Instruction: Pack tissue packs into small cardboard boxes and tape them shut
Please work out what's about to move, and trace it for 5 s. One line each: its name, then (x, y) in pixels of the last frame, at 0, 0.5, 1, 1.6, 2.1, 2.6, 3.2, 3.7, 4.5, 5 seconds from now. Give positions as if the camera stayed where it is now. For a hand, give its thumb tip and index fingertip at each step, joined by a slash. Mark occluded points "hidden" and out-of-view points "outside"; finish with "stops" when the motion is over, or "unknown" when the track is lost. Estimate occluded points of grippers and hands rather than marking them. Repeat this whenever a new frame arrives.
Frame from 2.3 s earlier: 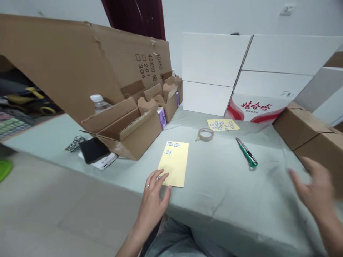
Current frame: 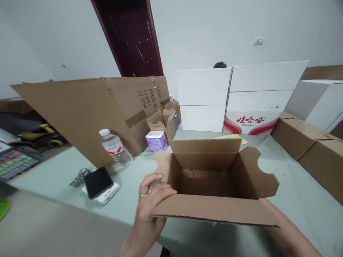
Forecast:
small cardboard box with notched flaps: (210, 184) (224, 178) (224, 180) (225, 178) (225, 178) (225, 176) (221, 172) (197, 164) (201, 164) (208, 171)
purple tissue pack: (156, 141) (156, 141) (158, 139) hidden hidden (225, 173) (212, 168) stops
left hand: (165, 196)/(176, 193) (185, 190)/(196, 184) (166, 140)/(146, 133) unknown

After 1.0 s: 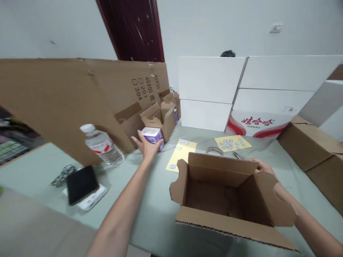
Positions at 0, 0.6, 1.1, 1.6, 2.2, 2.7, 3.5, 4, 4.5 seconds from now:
small cardboard box with notched flaps: (226, 196) (227, 194) (227, 194) (228, 194) (223, 187) (196, 175) (202, 176) (209, 184) (217, 191)
purple tissue pack: (153, 138) hidden hidden (232, 195) (216, 188) stops
right hand: (246, 163)/(246, 165) (272, 190)/(270, 131) unknown

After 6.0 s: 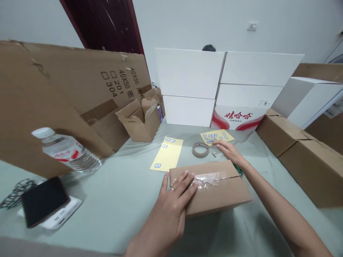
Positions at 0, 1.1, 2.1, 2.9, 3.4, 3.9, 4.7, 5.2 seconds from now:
small cardboard box with notched flaps: (209, 188) (212, 198) (208, 203) stops
clear tape roll: (200, 150) (214, 194) (213, 197) (217, 202) (218, 202) (216, 201) (224, 207) (212, 192)
left hand: (177, 202)/(200, 183) (204, 207)/(211, 195) (203, 204)/(202, 206) (204, 205)/(208, 211) (208, 203)/(206, 216) (203, 206)/(205, 211) (205, 197)/(212, 192) (200, 186)/(202, 198)
right hand: (214, 147)/(211, 146) (225, 199)/(212, 181) (225, 205)/(218, 191) (227, 204)/(217, 192) (225, 201)/(217, 191) (225, 203)/(216, 191) (212, 184)/(212, 201) (222, 192)/(212, 188)

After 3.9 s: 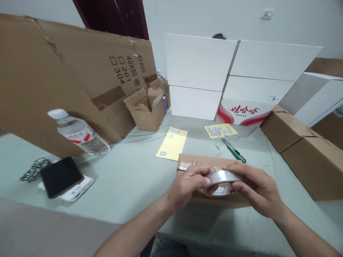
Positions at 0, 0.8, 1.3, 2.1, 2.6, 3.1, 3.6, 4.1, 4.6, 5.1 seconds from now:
clear tape roll: (221, 183) (228, 189) (218, 175) (221, 175) (222, 175) (220, 175) (231, 170) (231, 175) (233, 174) (229, 172)
left hand: (212, 184)/(212, 189) (212, 178)/(218, 175) (209, 167)/(210, 178) (207, 179)/(212, 179) (209, 178)/(211, 178) (201, 181)/(210, 179) (211, 164)/(210, 165) (208, 167)/(210, 172) (209, 168)/(210, 173) (203, 170)/(205, 175)
right hand: (231, 183)/(224, 173) (219, 168)/(217, 183) (228, 174)/(219, 171) (232, 177)/(224, 174) (232, 177)/(223, 172) (231, 177)/(224, 174) (244, 178)/(236, 170) (244, 185)/(234, 175) (243, 185)/(234, 176) (244, 181)/(235, 176)

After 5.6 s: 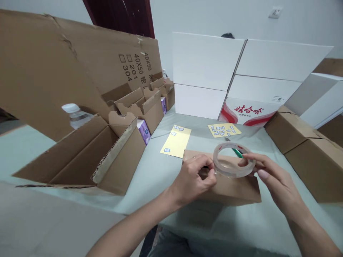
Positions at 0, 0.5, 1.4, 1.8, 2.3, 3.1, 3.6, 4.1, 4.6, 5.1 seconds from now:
small cardboard box with notched flaps: (221, 180) (221, 180) (219, 179) (219, 177) (219, 179) (215, 180) (220, 178) (218, 177) (214, 181) (214, 184)
clear tape roll: (234, 159) (232, 159) (238, 174) (239, 170) (239, 174) (230, 173) (229, 175) (233, 174) (232, 174) (234, 171)
green utility knife: (237, 151) (237, 151) (237, 151) (237, 151) (237, 151) (237, 151) (237, 151) (244, 143) (218, 147) (220, 149)
left hand: (210, 171)/(211, 175) (215, 171)/(212, 176) (207, 160)/(210, 162) (205, 167)/(205, 171) (204, 161)/(207, 157) (201, 159)/(203, 160) (216, 192)/(213, 173) (218, 169)/(224, 160) (219, 169)/(222, 159) (226, 168)/(226, 160)
right hand: (251, 167)/(242, 157) (248, 160)/(245, 157) (261, 182)/(242, 160) (260, 177)/(244, 156) (257, 185)/(246, 163) (236, 170)/(218, 160) (247, 148)/(246, 144) (245, 146)/(243, 142) (232, 146)/(221, 142) (231, 149)/(222, 146)

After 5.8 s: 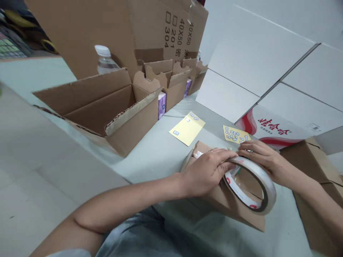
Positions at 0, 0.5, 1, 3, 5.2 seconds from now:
small cardboard box with notched flaps: (226, 188) (229, 189) (236, 188) hidden (249, 185)
clear tape roll: (249, 184) (241, 172) (233, 140) (204, 165) (197, 159)
green utility knife: (242, 162) (244, 174) (243, 164) (247, 165) hidden
left hand: (235, 165)/(242, 162) (228, 156)/(232, 160) (212, 133)/(210, 140) (195, 155)/(188, 163) (228, 218)/(216, 162)
right hand: (250, 160)/(235, 155) (262, 175)/(247, 167) (247, 165)/(244, 160) unknown

